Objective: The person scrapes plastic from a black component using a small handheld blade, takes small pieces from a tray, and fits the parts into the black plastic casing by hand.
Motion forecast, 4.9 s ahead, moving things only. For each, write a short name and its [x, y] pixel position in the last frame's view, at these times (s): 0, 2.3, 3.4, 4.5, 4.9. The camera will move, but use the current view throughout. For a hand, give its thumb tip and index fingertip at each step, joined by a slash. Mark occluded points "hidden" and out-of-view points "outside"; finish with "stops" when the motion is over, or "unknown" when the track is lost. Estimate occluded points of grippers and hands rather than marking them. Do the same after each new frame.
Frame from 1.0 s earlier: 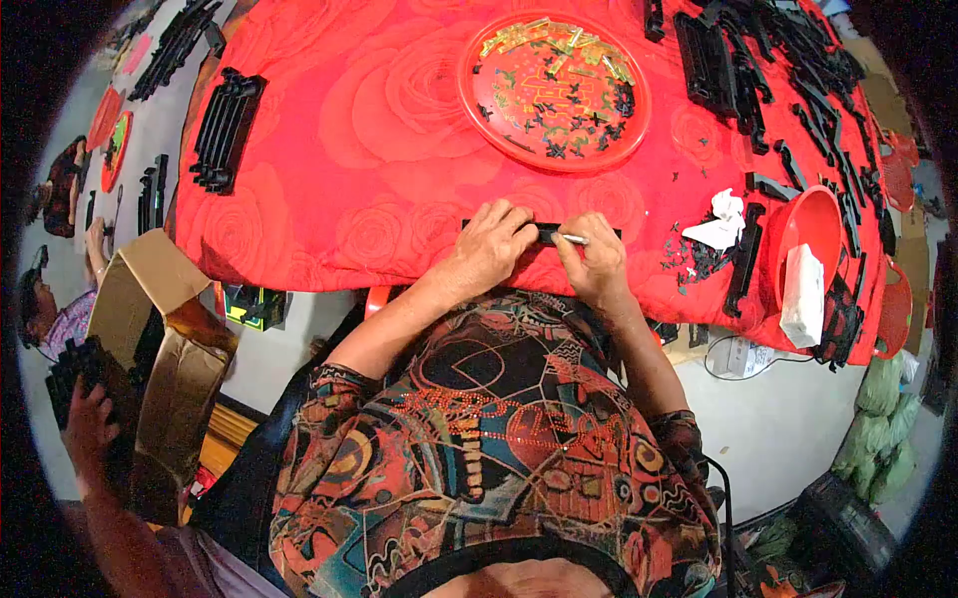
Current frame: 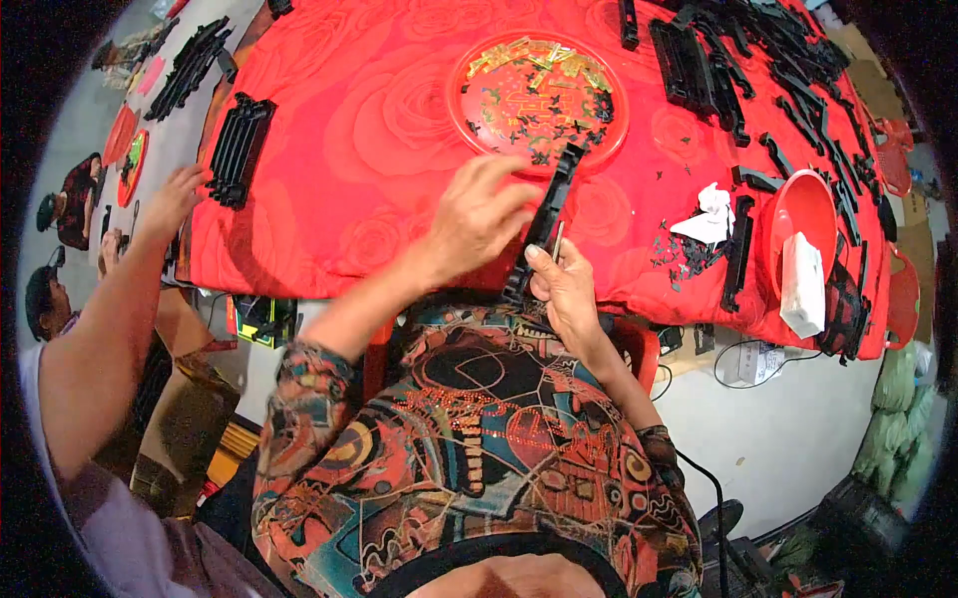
small metal blade: [557, 242] [579, 216] [578, 212] [619, 209] [593, 211]
left hand: [525, 217]/[530, 192] [510, 244]/[536, 227] [509, 242]/[534, 227] [515, 235]/[533, 223] [509, 233]/[519, 223]
right hand: [527, 247]/[533, 242] [561, 217]/[569, 217] [557, 214]/[567, 216] [587, 202]/[593, 205] [569, 207]/[578, 211]

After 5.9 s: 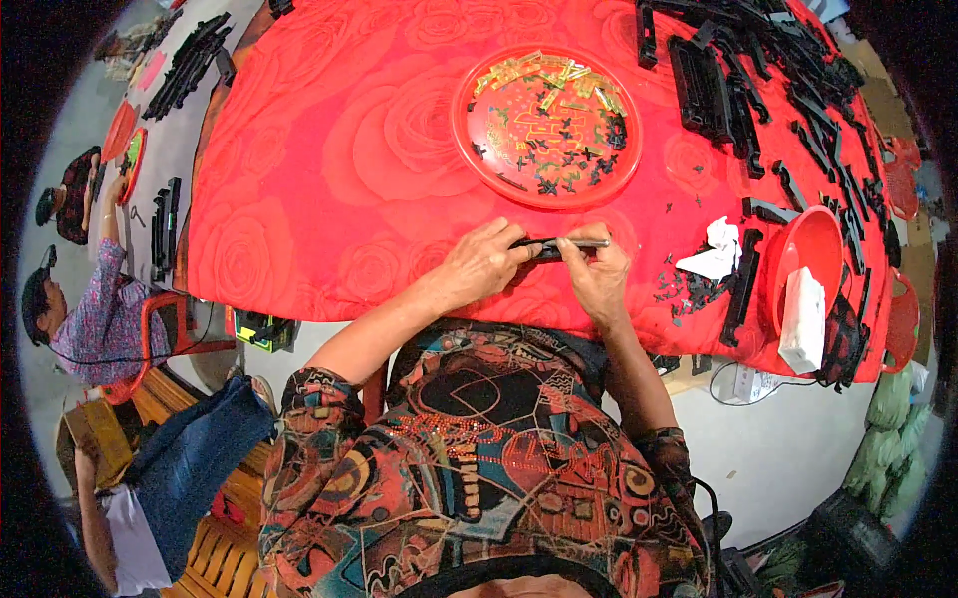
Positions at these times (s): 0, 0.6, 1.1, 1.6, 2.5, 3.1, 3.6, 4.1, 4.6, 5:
small metal blade: [587, 242] [592, 248] [596, 247] [600, 247] [601, 242] [612, 245] [586, 245] [573, 251] stops
left hand: [515, 261]/[536, 248] [522, 265]/[534, 254] [521, 259]/[523, 253] [521, 259]/[522, 255] [530, 261]/[525, 243] [545, 257]/[540, 244] [543, 253]/[538, 242] [546, 255]/[544, 241] stops

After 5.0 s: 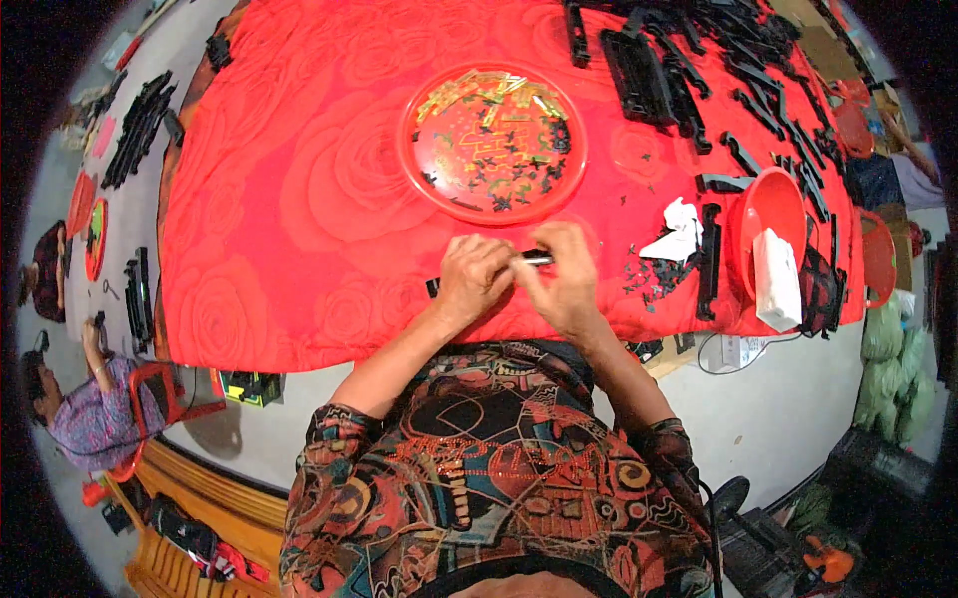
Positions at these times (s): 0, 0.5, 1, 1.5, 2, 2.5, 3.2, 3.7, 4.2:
left hand: [516, 269]/[511, 257] [518, 271]/[512, 262] [524, 271]/[514, 263] [515, 280]/[510, 249] [487, 285]/[496, 267] [486, 286]/[506, 263] [488, 290]/[509, 263] [490, 285]/[508, 265] [492, 283]/[511, 264]
right hand: [521, 255]/[532, 240] [531, 222]/[511, 232] [541, 230]/[520, 241] [616, 212]/[589, 219] [569, 224]/[554, 226] [579, 206]/[557, 202] [565, 206]/[545, 208] [573, 208]/[552, 211] [552, 214]/[533, 218]

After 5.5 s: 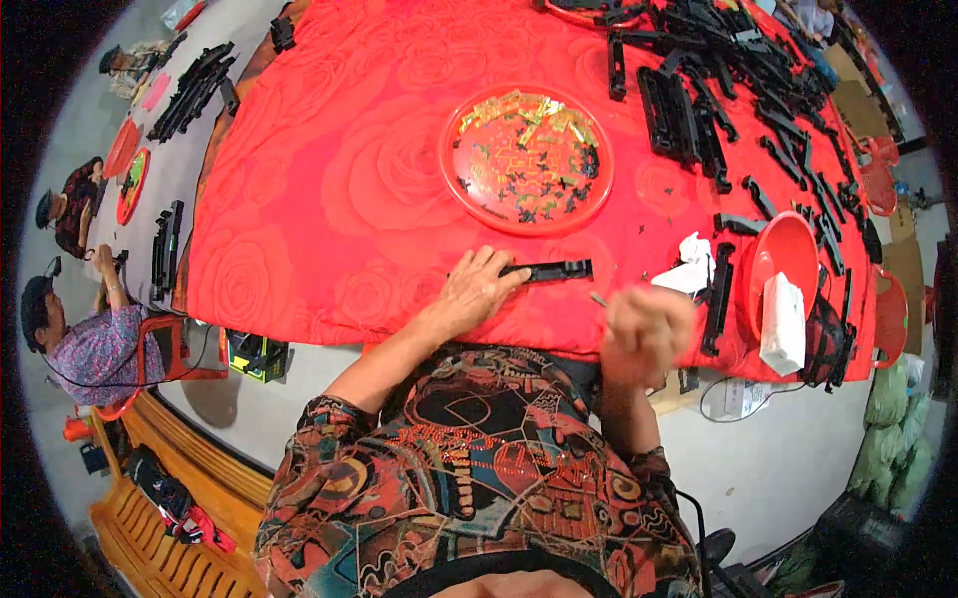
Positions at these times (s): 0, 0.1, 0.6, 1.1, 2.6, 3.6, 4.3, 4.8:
long black plastic casing: [521, 274] [520, 274] [526, 273] [527, 274] [282, 195] stops
small metal blade: [599, 299] [646, 368] [644, 501] [619, 472] [545, 283] hidden hidden hidden
long black plastic casing: [615, 66] [615, 66] [615, 66] [615, 66] [615, 66] [625, 55] [593, 76] [499, 241]
round red parts tray: [527, 158] [527, 158] [527, 158] [527, 158] [527, 158] [525, 165] [554, 150] [556, 151]
left hand: [513, 288]/[526, 272] [514, 288]/[526, 273] [517, 288]/[529, 272] [515, 291]/[522, 274] [317, 198]/[301, 187] [454, 194]/[435, 180] [494, 196]/[485, 182] [464, 239]/[457, 209]
right hand: [657, 321]/[643, 307] [697, 435]/[691, 414] [671, 578]/[696, 546] outside [523, 268]/[521, 263] [615, 87]/[644, 90] [626, 150]/[629, 150] [558, 274]/[560, 254]

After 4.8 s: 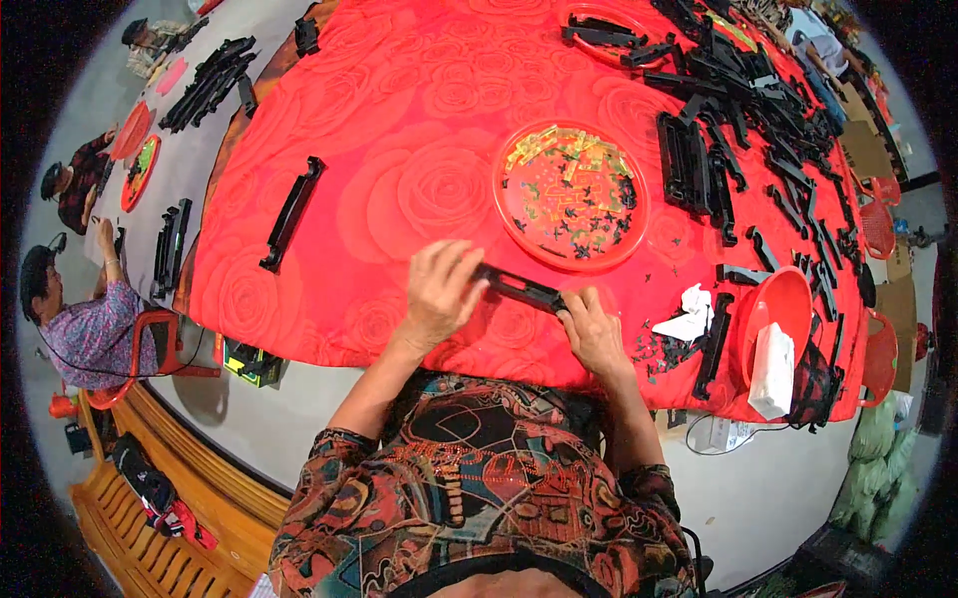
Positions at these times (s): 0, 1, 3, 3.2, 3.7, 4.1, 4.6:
long black plastic casing: [515, 287] [533, 289] stops
left hand: [478, 278]/[475, 250] [523, 304]/[531, 276] [529, 314]/[537, 284] stops
right hand: [563, 315]/[566, 296] [628, 247]/[627, 231] [583, 174]/[590, 167] [580, 170]/[592, 171] [566, 172]/[580, 164] [582, 168]/[593, 162] [572, 177]/[579, 170]

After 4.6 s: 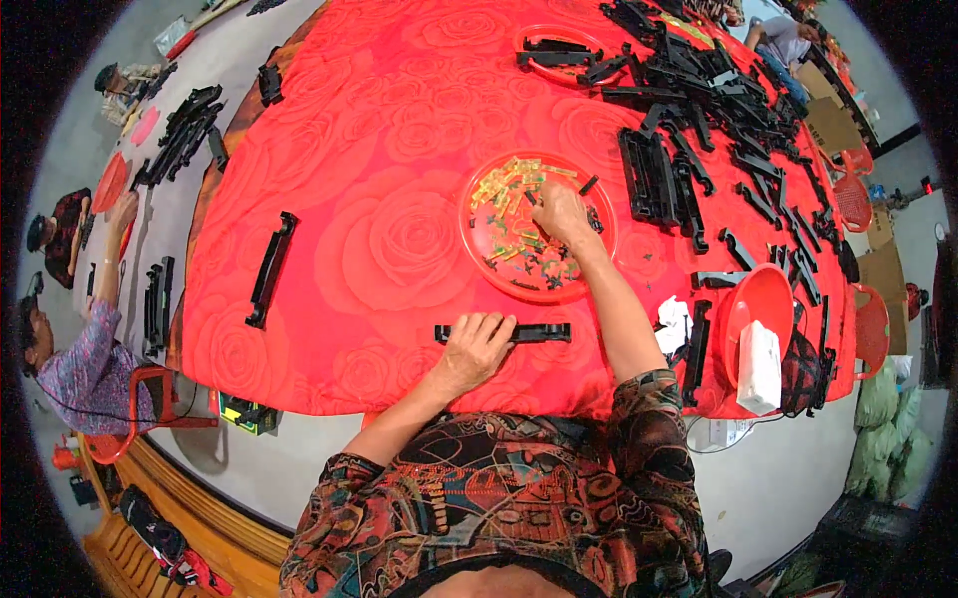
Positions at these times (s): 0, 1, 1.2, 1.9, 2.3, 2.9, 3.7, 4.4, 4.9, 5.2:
small metal blade: [531, 199] hidden hidden [608, 294] [628, 286] [607, 266] [553, 255] [522, 338] [523, 330] [518, 345]
short black plastic strips: [588, 185] [586, 188] [585, 190] [588, 313] [580, 312] stops
small translucent yellow insert: hidden hidden hidden hidden hidden hidden [530, 248] [502, 333] stops
left hand: [505, 345]/[511, 317] [506, 345]/[511, 317] [508, 345]/[511, 318] [507, 347]/[511, 321] [501, 354]/[508, 327] [465, 352]/[463, 322] [471, 345]/[464, 314] [482, 355]/[484, 331] stops
right hand: [537, 206]/[544, 198] [591, 173]/[605, 168] [589, 179]/[603, 173] [595, 299]/[604, 296] [612, 286]/[623, 282] [597, 267]/[602, 265] [545, 258]/[555, 254] [520, 337]/[523, 334] [519, 329]/[524, 327] [514, 341]/[519, 329]

